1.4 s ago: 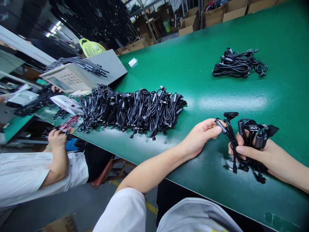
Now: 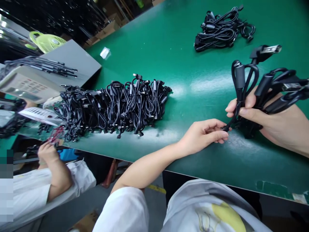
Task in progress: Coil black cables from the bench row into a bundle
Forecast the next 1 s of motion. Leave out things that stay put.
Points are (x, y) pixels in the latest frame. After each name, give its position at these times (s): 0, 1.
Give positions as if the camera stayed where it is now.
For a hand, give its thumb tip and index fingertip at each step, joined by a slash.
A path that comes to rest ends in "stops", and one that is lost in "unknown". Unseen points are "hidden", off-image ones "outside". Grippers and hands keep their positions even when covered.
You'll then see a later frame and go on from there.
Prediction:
bunch of coiled black cables: (261, 93) (297, 94)
left hand: (236, 134)/(229, 132) (228, 130)/(224, 128)
right hand: (236, 108)/(246, 109) outside

